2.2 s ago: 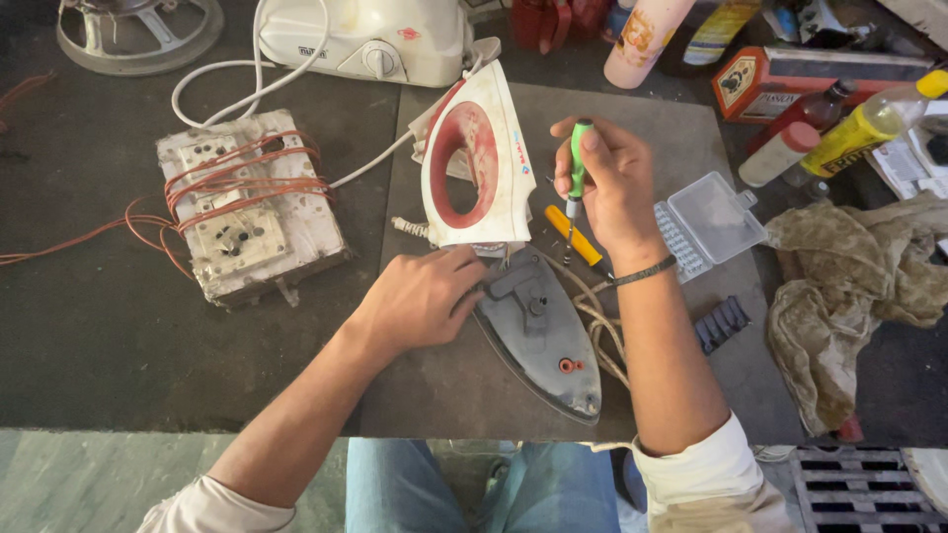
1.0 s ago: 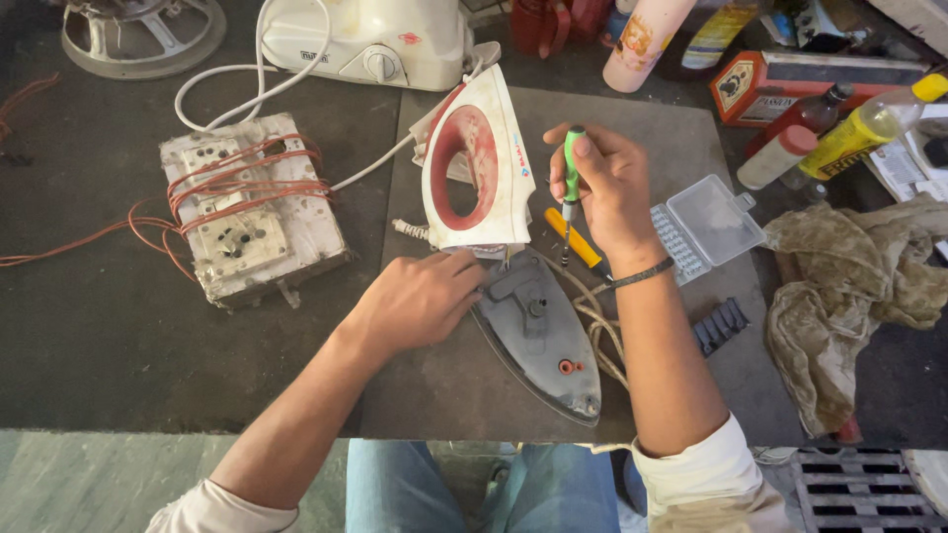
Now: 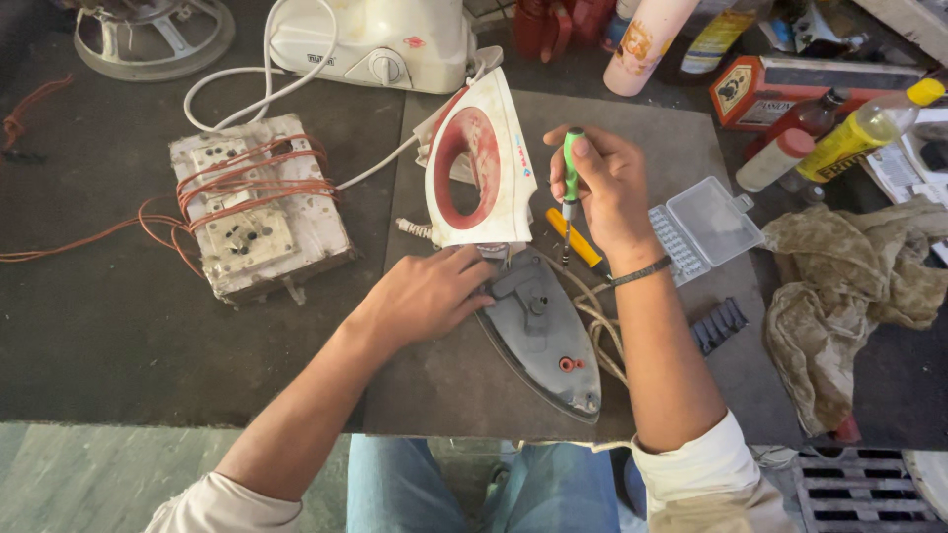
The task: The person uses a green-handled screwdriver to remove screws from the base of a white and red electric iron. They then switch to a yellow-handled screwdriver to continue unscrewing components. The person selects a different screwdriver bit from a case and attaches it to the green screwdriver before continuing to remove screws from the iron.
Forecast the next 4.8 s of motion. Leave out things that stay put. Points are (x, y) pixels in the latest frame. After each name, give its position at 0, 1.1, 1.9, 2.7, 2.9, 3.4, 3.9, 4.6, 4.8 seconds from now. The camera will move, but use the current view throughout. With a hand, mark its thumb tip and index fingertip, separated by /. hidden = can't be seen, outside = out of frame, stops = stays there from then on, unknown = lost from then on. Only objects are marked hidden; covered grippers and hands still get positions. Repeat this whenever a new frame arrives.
green-handled screwdriver: (570, 181) (499, 266) (476, 277) stops
left hand: (487, 302)/(485, 276) (471, 302)/(471, 268) (452, 293)/(471, 259) stops
right hand: (577, 141)/(550, 144) (491, 284)/(508, 269) (480, 291)/(493, 280) (473, 293)/(488, 274) (477, 292)/(496, 276) (479, 291)/(489, 279) (485, 289)/(485, 269) (480, 292)/(483, 276) (476, 293)/(483, 267)

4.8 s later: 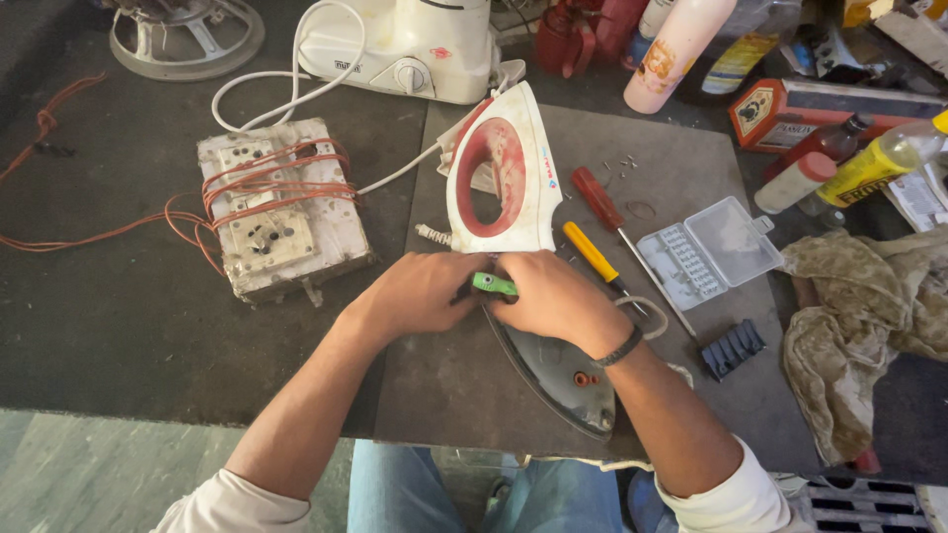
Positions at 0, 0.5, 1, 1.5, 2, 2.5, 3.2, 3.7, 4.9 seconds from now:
right hand: (495, 303)/(503, 278) (496, 301)/(502, 284) (497, 295)/(511, 285) (494, 303)/(501, 282) (501, 303)/(511, 290) (497, 301)/(509, 285) (494, 315)/(509, 290) (501, 310)/(498, 299) (497, 308)/(508, 289)

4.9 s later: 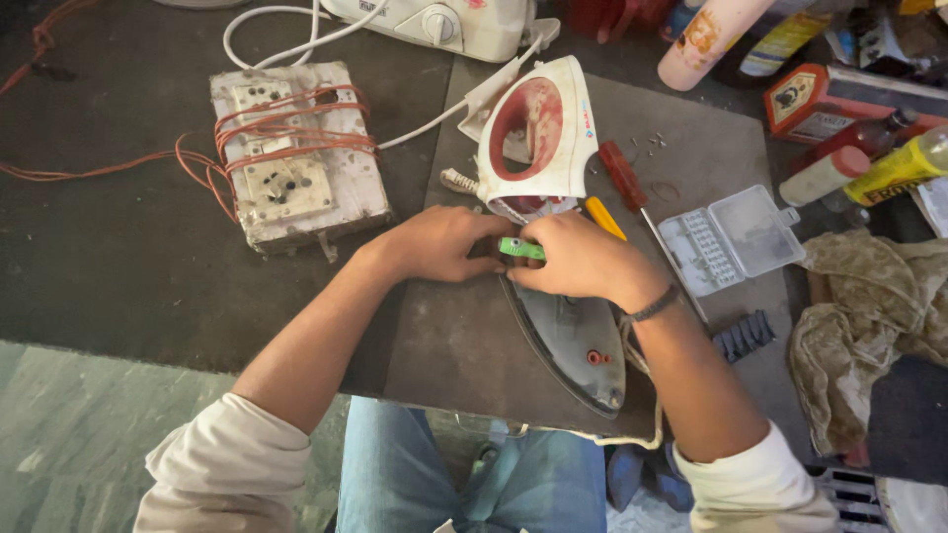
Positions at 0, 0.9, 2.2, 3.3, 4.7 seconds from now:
green-handled screwdriver: (520, 249) (502, 245) (494, 245) (501, 246) (504, 246)

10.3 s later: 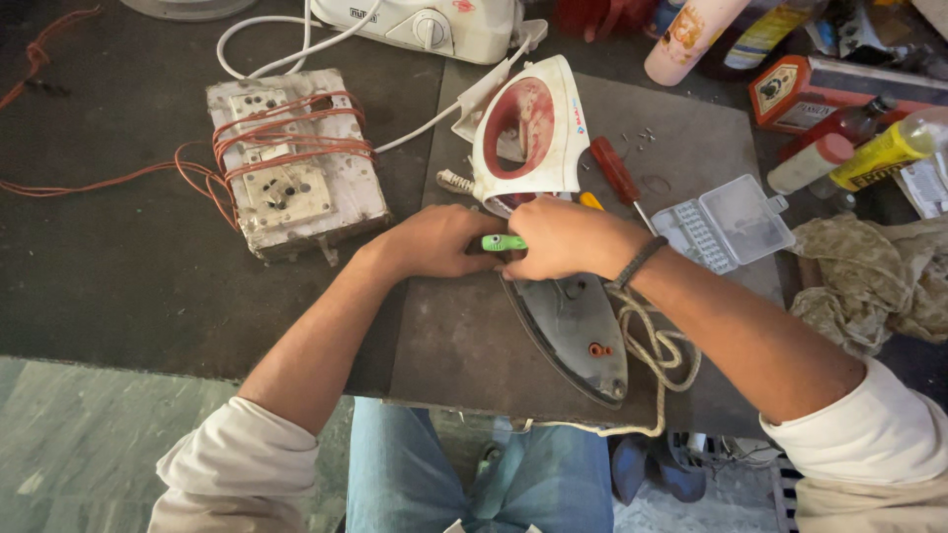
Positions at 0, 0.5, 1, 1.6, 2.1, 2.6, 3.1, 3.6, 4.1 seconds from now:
green-handled screwdriver: (504, 243) (500, 247) (497, 247) (543, 223) (538, 226) (545, 231) (546, 230) (545, 230) (562, 218)
left hand: (495, 267)/(510, 241) (499, 270)/(506, 243) (501, 271)/(506, 244) (508, 270)/(519, 257) (511, 276)/(509, 262) (514, 277)/(526, 263) (512, 284)/(511, 255) stops
right hand: (513, 276)/(537, 252) (520, 274)/(529, 253) (518, 274)/(531, 255) (535, 234)/(545, 223) (533, 235)/(529, 217) (528, 238)/(528, 220) (530, 242)/(528, 224) (526, 241)/(528, 223) (538, 229)/(542, 216)

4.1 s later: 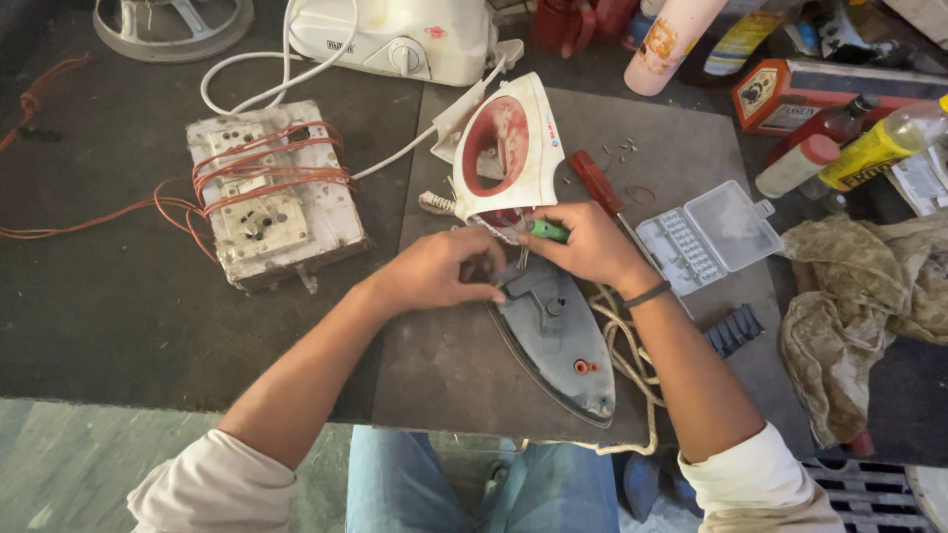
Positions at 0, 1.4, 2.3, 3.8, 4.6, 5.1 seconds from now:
green-handled screwdriver: (547, 231) (544, 233) (586, 201) (602, 192) (599, 210) hidden
left hand: (495, 301)/(493, 270) (499, 290)/(493, 275) (471, 266)/(470, 257) (542, 256)/(550, 241) (616, 188)/(639, 169) (563, 186)/(582, 162)
right hand: (523, 242)/(527, 229) (520, 247)/(526, 230) (563, 209)/(560, 217) (587, 206)/(579, 213) (559, 219)/(549, 198) (582, 178)/(559, 159)

